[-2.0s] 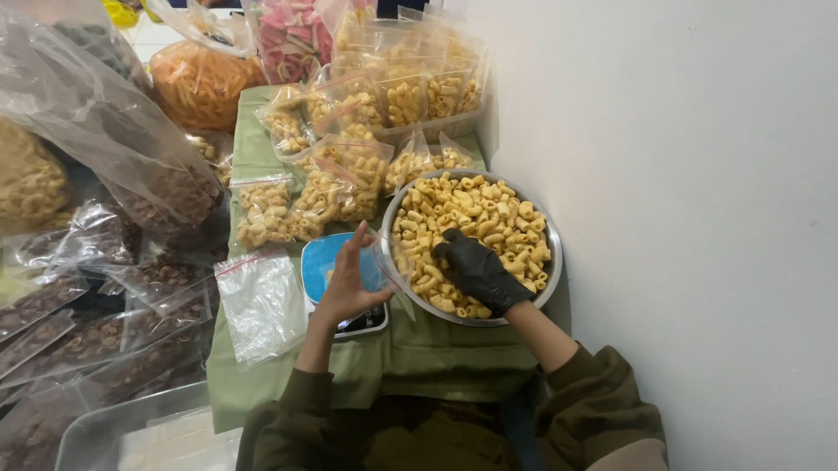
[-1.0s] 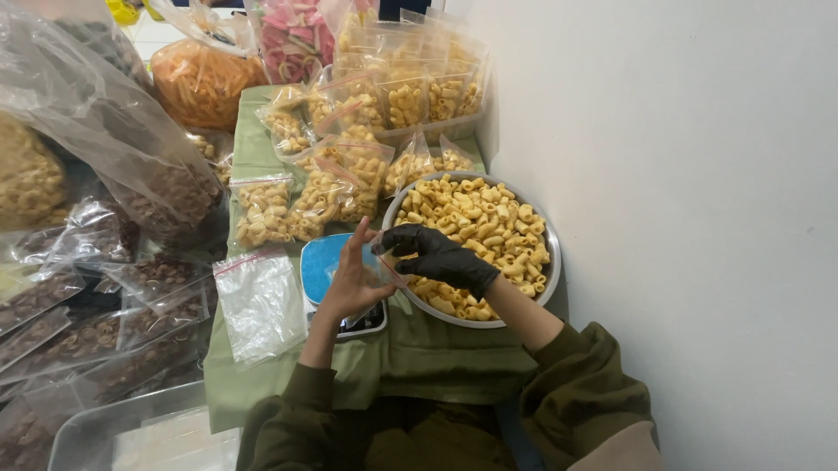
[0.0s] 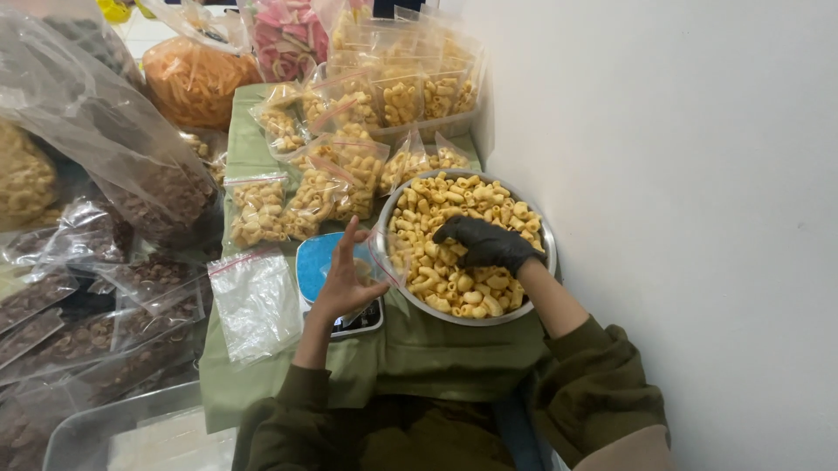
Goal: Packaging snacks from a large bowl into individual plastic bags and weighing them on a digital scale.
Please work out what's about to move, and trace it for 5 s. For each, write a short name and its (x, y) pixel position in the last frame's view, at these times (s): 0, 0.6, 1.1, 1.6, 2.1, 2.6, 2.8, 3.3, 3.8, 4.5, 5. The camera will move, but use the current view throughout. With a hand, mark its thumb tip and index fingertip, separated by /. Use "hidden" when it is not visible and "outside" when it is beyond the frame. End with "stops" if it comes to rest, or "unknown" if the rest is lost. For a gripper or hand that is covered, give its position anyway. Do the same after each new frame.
small clear zip bag of yellow snacks: (367, 266) (366, 265) (366, 266) (361, 265) (350, 265) (360, 265) (361, 266) (360, 267) (360, 265) (344, 260) (337, 268)
handful of yellow tube snacks: (450, 247) (444, 235) (392, 237) hidden hidden hidden hidden hidden hidden hidden hidden
handful of yellow tube snacks: hidden hidden hidden hidden hidden (436, 240) (428, 229) (396, 244) (389, 245) hidden hidden
left hand: (392, 285)/(355, 219) (389, 284)/(353, 218) (392, 283)/(353, 218) (391, 278)/(340, 213) (366, 279)/(300, 232) (384, 280)/(328, 226) (384, 278)/(333, 223) (385, 276)/(332, 224) (393, 279)/(339, 224) (363, 264)/(294, 230) (351, 263)/(277, 219)
right hand: (459, 267)/(437, 241) (427, 258)/(419, 240) (379, 258)/(375, 233) (409, 229)/(403, 208) (421, 283)/(402, 244) (430, 260)/(421, 236) (416, 249)/(409, 222) (382, 267)/(376, 241) (376, 257)/(369, 235) (407, 248)/(403, 225) (442, 283)/(426, 242)

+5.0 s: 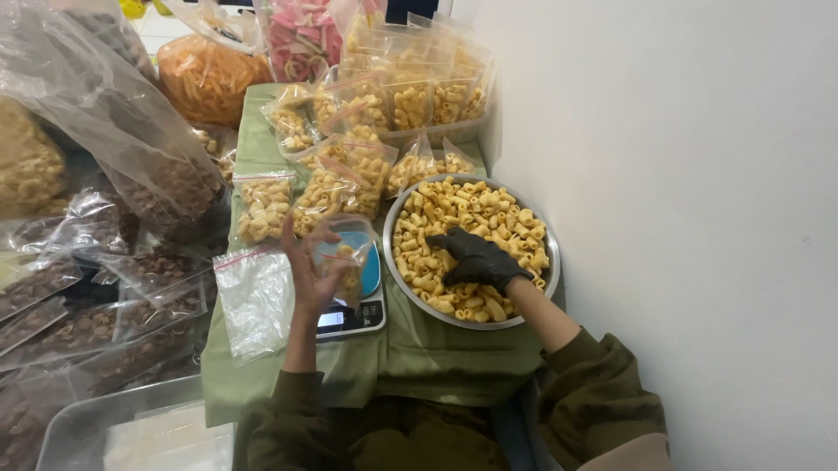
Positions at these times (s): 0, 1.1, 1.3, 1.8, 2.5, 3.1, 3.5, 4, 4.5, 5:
small clear zip bag of yellow snacks: (343, 266) (359, 267) (361, 265) (362, 265) (346, 264) (336, 249) (340, 249) (341, 253) (335, 244) (337, 247)
left hand: (357, 261)/(286, 215) (386, 282)/(339, 222) (391, 283)/(343, 223) (384, 279)/(338, 221) (346, 255)/(288, 223) (335, 270)/(275, 233) (355, 282)/(303, 231) (357, 285)/(327, 250) (353, 281)/(317, 246) (323, 276)/(312, 252)
right hand: (446, 285)/(431, 243) (371, 260)/(367, 226) (375, 267)/(369, 231) (379, 244)/(378, 221) (367, 264)/(368, 250) (350, 232)/(345, 220) (374, 228)/(355, 201) (387, 280)/(383, 251) (360, 293)/(363, 266) (363, 280)/(361, 263)

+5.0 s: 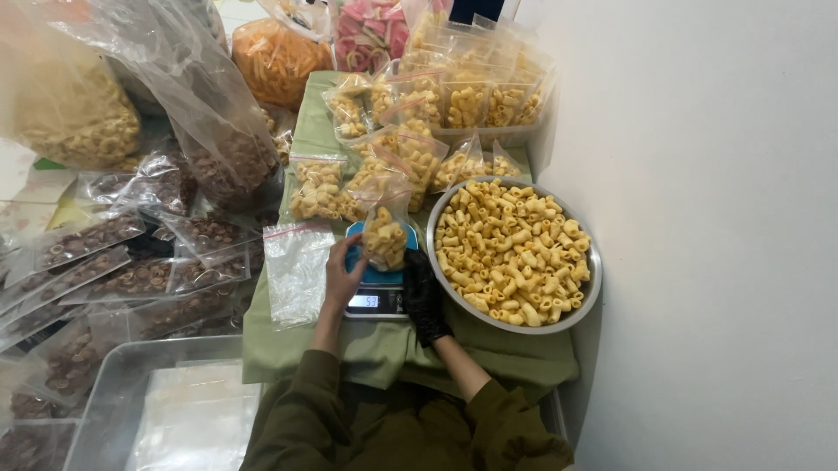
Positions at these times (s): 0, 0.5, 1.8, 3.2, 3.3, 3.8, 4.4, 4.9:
small clear zip bag of yellow snacks: (385, 233) (384, 234) (385, 239) (407, 239) stops
yellow tube snack pieces: hidden hidden hidden hidden hidden (466, 292) (439, 180) hidden
left hand: (367, 259)/(361, 234) (365, 262)/(363, 238) (367, 255)/(366, 241) (336, 283)/(331, 285) (334, 290)/(329, 295) (321, 283)/(320, 298) (324, 284)/(323, 297) (330, 283)/(328, 297)
right hand: (405, 268)/(405, 252) (405, 268)/(406, 252) (395, 284)/(391, 283) (474, 285)/(466, 258) (491, 294)/(479, 259) (462, 294)/(457, 283) (441, 188)/(439, 174) (421, 228)/(432, 221)

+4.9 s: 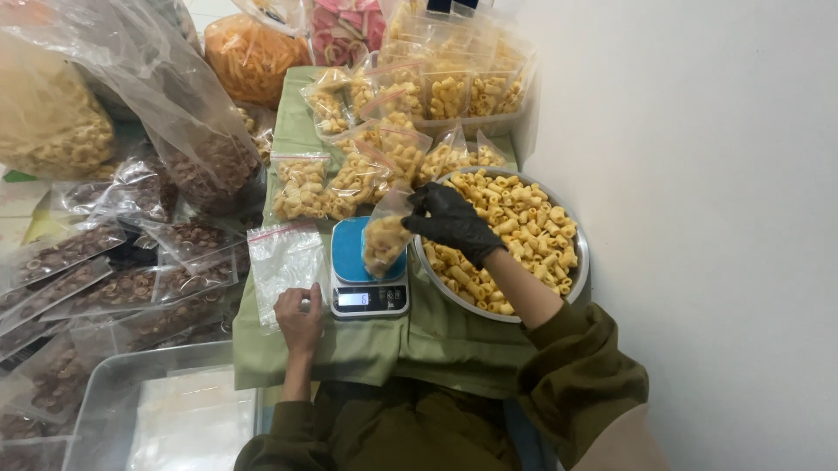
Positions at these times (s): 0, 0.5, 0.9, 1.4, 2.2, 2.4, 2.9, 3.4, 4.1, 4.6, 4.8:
yellow tube snack pieces: hidden hidden hidden (456, 204) (411, 199) hidden hidden hidden hidden hidden hidden
yellow tube snack pieces: hidden hidden hidden hidden hidden hidden hidden hidden (497, 242) (429, 188) (415, 198)
right hand: (403, 223)/(414, 216) (455, 272)/(446, 223) (457, 282)/(437, 249) (444, 221)/(432, 196) (415, 189)/(398, 180) (420, 196)/(404, 174) (538, 299)/(537, 234) (492, 276)/(491, 219) (485, 251)/(484, 236) (414, 198)/(411, 181) (409, 212)/(405, 191)

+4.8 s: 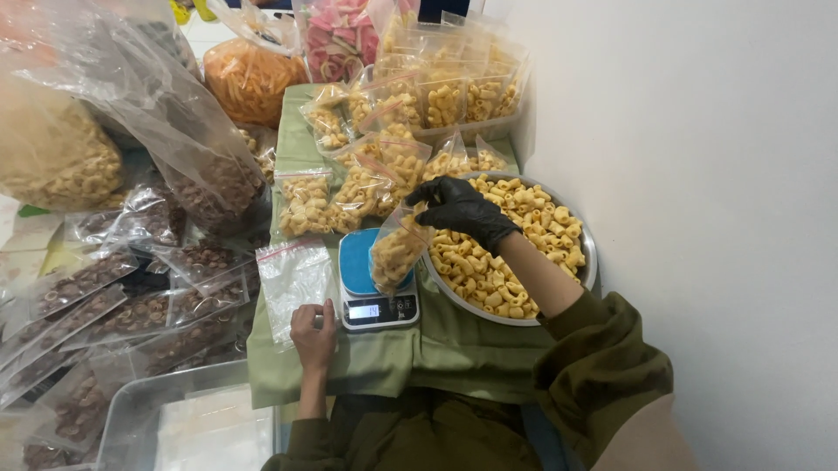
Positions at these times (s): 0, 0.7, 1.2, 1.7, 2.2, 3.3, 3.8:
small clear zip bag of yellow snacks: (398, 250) (398, 250) (398, 250) (371, 268) stops
left hand: (327, 301)/(326, 315) (326, 301)/(326, 315) (327, 302)/(326, 316) (328, 287)/(317, 280) (337, 249)/(337, 245) (351, 298)/(356, 297) (326, 311)/(335, 297)
right hand: (412, 223)/(407, 203) (409, 203)/(401, 177) (413, 200)/(409, 185) (379, 261)/(385, 256) (393, 252)/(396, 243) (390, 306)/(392, 294) (395, 305)/(382, 295)

